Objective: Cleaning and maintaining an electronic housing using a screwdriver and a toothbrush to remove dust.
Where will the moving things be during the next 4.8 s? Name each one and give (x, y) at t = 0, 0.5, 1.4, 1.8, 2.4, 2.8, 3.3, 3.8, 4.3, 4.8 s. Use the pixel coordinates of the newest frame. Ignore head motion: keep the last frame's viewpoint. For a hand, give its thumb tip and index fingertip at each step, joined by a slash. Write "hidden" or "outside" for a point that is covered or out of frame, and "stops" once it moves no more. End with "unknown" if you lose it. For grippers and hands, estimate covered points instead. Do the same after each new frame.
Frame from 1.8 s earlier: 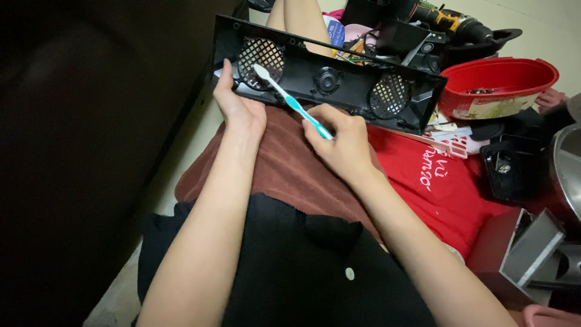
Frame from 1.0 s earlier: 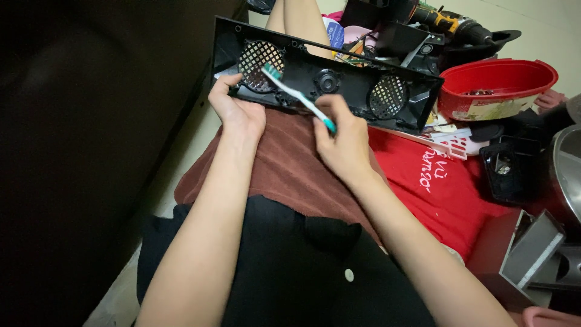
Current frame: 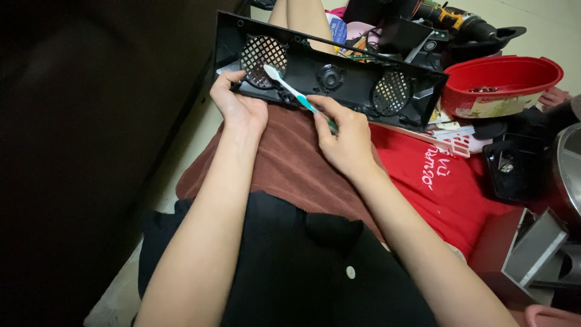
white and teal toothbrush: (300, 98) (304, 97) (302, 97) (304, 94) (308, 91) (305, 95) (311, 95) (322, 95) (318, 94) (314, 102)
right hand: (319, 116)/(307, 97) (324, 114)/(316, 101) (323, 114)/(315, 101) (324, 113)/(316, 101) (326, 110)/(317, 94) (325, 111)/(317, 98) (328, 114)/(322, 101) (333, 119)/(331, 110) (325, 123)/(320, 100) (322, 127)/(317, 103)

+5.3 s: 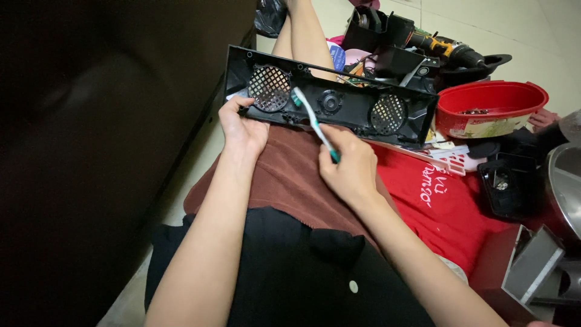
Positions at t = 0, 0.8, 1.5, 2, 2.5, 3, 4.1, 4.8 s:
white and teal toothbrush: (315, 125) (319, 116) (318, 113) (308, 130) (304, 131) (312, 127) (307, 134) (319, 127)
right hand: (326, 149)/(321, 126) (334, 157)/(311, 130) (331, 147)/(321, 116) (316, 150)/(309, 132) (310, 151)/(303, 127) (318, 148)/(312, 126) (316, 151)/(307, 130) (333, 140)/(317, 123)

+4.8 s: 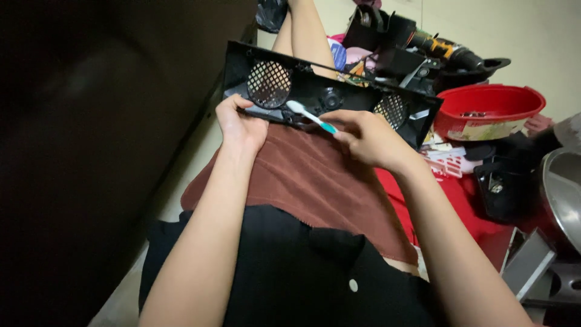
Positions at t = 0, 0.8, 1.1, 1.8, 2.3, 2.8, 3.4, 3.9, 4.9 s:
black plastic speaker housing: (330, 95) (329, 93) (326, 95) (325, 92) (317, 99) (315, 92) (320, 91) (323, 92) (328, 90)
white and teal toothbrush: (324, 125) (328, 113) (366, 125) (332, 131) (319, 144) (356, 123) (344, 128) (352, 123) (326, 120)
left hand: (251, 103)/(245, 87) (252, 101)/(246, 85) (251, 95)/(246, 82) (292, 68)/(287, 87) (291, 87)/(281, 109) (280, 83)/(279, 105) (284, 84)/(282, 108) (286, 86)/(286, 108) (292, 85)/(292, 111)
right hand: (338, 140)/(323, 121) (341, 118)/(351, 125) (379, 132)/(388, 135) (327, 157)/(325, 144) (318, 167)/(315, 153) (359, 142)/(358, 131) (348, 148)/(350, 131) (328, 151)/(335, 130) (303, 130)/(304, 130)

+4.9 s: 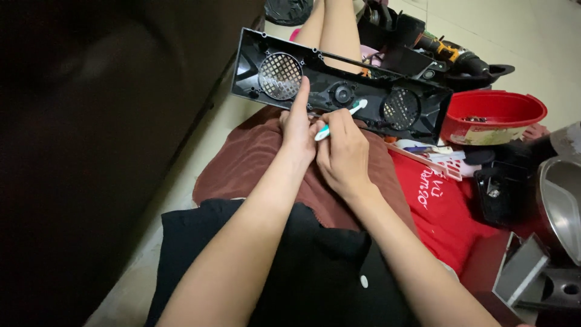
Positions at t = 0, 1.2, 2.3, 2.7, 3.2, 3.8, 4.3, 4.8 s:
black plastic speaker housing: (340, 89) (343, 91) (345, 90) (345, 91) (345, 93) (343, 94) (351, 95) (350, 95)
white and teal toothbrush: (343, 117) (354, 123) (349, 122) (354, 123) (359, 124) (351, 135) (348, 136) (333, 138)
left hand: (307, 81)/(302, 108) (309, 83)/(302, 105) (313, 82)/(306, 105) (316, 81)/(308, 104) (317, 84)/(307, 105) (314, 88)/(304, 106) (316, 110)/(317, 108) (315, 109)/(318, 108)
right hand: (319, 126)/(320, 126) (305, 143)/(324, 147) (303, 142)/(323, 147) (306, 139)/(323, 146) (314, 137)/(330, 148) (304, 146)/(323, 157) (299, 154)/(319, 163) (292, 161)/(313, 166)

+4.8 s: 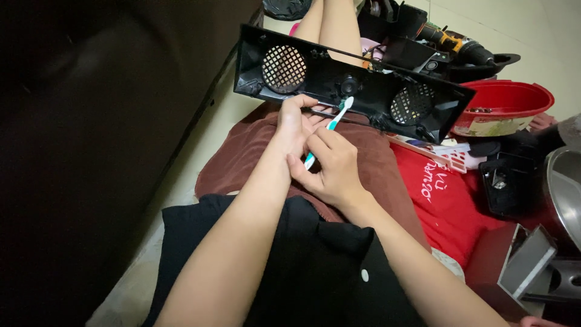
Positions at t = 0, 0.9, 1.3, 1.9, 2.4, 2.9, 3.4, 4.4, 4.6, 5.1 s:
white and teal toothbrush: (330, 128) (376, 118) (373, 121) (373, 123) (381, 121) (383, 121) (381, 118) (349, 109) (344, 112) (343, 110)
right hand: (289, 152)/(310, 157) (367, 124)/(369, 149) (370, 133)/(368, 158) (370, 145)/(368, 163) (383, 139)/(370, 156) (389, 134)/(371, 155) (369, 130)/(363, 150) (333, 140)/(328, 140) (344, 134)/(351, 115) (341, 133)/(341, 116)

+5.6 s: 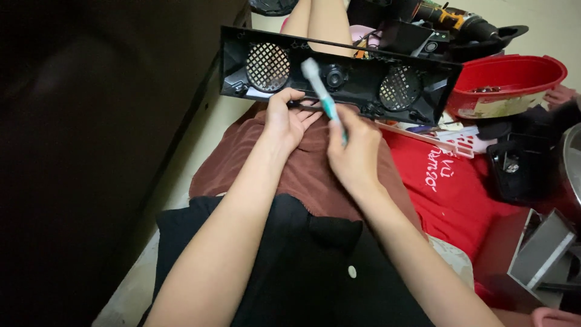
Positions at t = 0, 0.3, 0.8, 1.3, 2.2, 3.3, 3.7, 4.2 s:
black plastic speaker housing: (335, 75) (335, 77) (335, 77) (333, 81) (330, 72) (325, 65) stops
white and teal toothbrush: (327, 103) (328, 104) (317, 111) (318, 114) (322, 96) (303, 69) (294, 70) (270, 83)
left hand: (301, 94)/(301, 93) (301, 93)/(300, 94) (301, 91)/(301, 94) (300, 94)/(299, 97) (294, 75)/(297, 94) (295, 79)/(298, 93) (294, 81)/(297, 97) (297, 77)/(301, 96)
right hand: (333, 126)/(328, 108) (335, 127)/(333, 111) (330, 130)/(327, 117) (332, 132)/(326, 118) (330, 119)/(326, 101) (320, 94)/(315, 82) (314, 91)/(309, 79) (298, 98)/(293, 92)

